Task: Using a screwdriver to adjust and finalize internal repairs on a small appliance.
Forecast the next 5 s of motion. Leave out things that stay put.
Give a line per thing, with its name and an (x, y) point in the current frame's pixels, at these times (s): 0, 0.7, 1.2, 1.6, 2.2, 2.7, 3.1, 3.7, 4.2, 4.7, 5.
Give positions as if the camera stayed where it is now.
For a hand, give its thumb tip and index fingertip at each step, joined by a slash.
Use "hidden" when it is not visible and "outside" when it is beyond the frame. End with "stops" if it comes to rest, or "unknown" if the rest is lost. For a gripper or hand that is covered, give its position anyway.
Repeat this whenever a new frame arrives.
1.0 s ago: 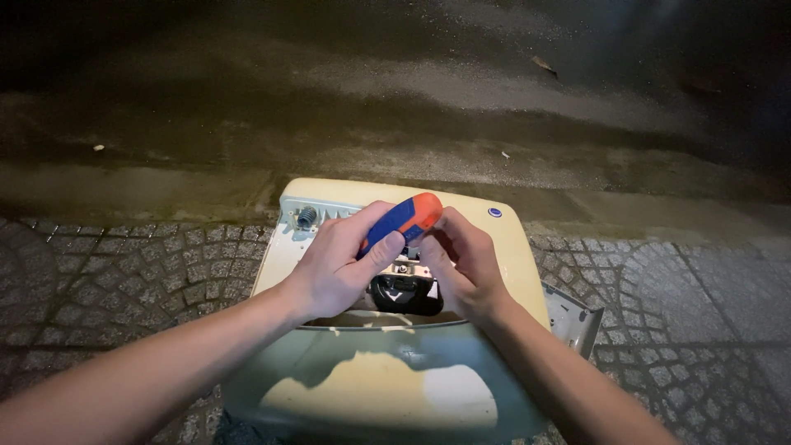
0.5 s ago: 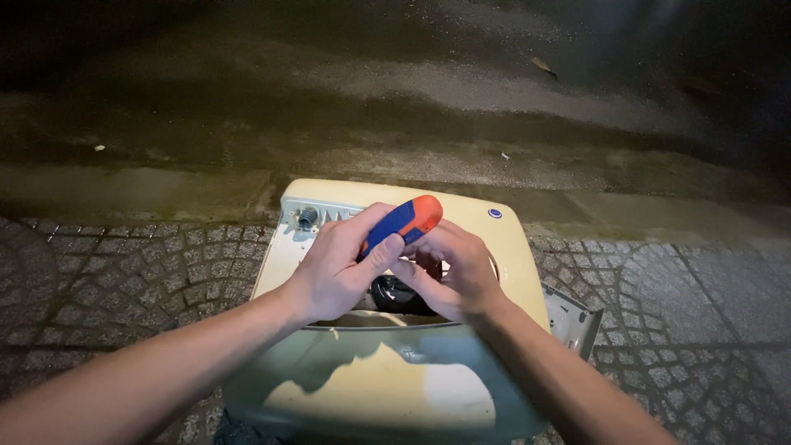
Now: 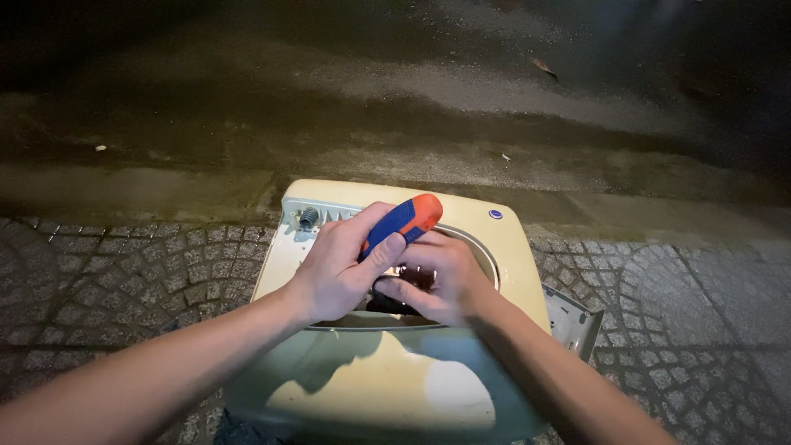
blue and orange screwdriver: (391, 229) (404, 256) (406, 262) (406, 257) (401, 251) (378, 224) (356, 202) (355, 185) (357, 189) (356, 192) (370, 205)
left hand: (399, 235)/(411, 230) (419, 271)/(421, 249) (420, 278)/(421, 254) (420, 272)/(421, 251) (414, 263)/(418, 247) (380, 238)/(395, 226) (360, 210)/(373, 203) (359, 197)/(367, 186) (363, 198)/(368, 186) (365, 204)/(366, 189) (382, 214)/(383, 200)
right hand: (372, 276)/(380, 267) (380, 299)/(369, 290) (379, 300)/(374, 291) (378, 302)/(380, 292) (377, 295)/(372, 288) (375, 295)/(390, 284) (376, 292)/(374, 270) stops

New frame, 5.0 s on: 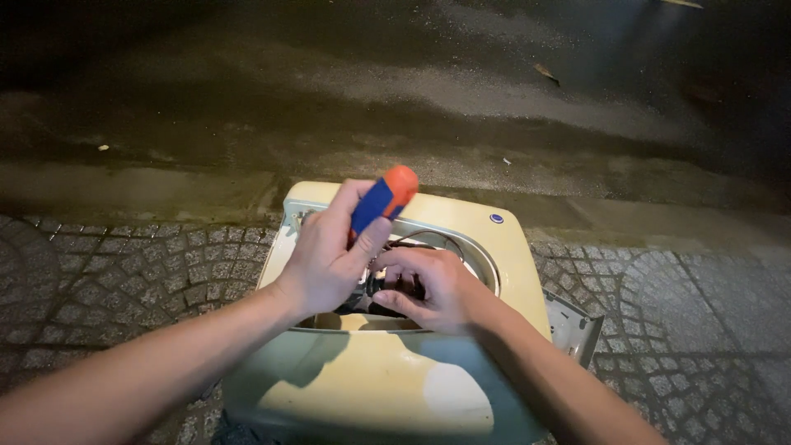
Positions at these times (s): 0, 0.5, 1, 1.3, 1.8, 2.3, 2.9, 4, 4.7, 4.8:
blue and orange screwdriver: (373, 209) (394, 229) (397, 235) (401, 242) (403, 266) (401, 260) (371, 210) (356, 136) (393, 143) (388, 142)
left hand: (385, 218)/(386, 204) (406, 243)/(407, 230) (410, 246)/(408, 234) (416, 259)/(410, 237) (416, 290)/(413, 253) (412, 278)/(411, 248) (373, 219)/(381, 216) (337, 128)/(377, 136) (366, 124)/(411, 130) (361, 123)/(405, 127)
right hand: (381, 295)/(376, 274) (381, 298)/(393, 282) (380, 298)/(397, 287) (381, 297)/(383, 291) (375, 293)/(387, 293) (374, 295)/(385, 291) (378, 297)/(379, 279) (379, 293)/(373, 272) (373, 321)/(392, 293) (374, 304)/(392, 298)

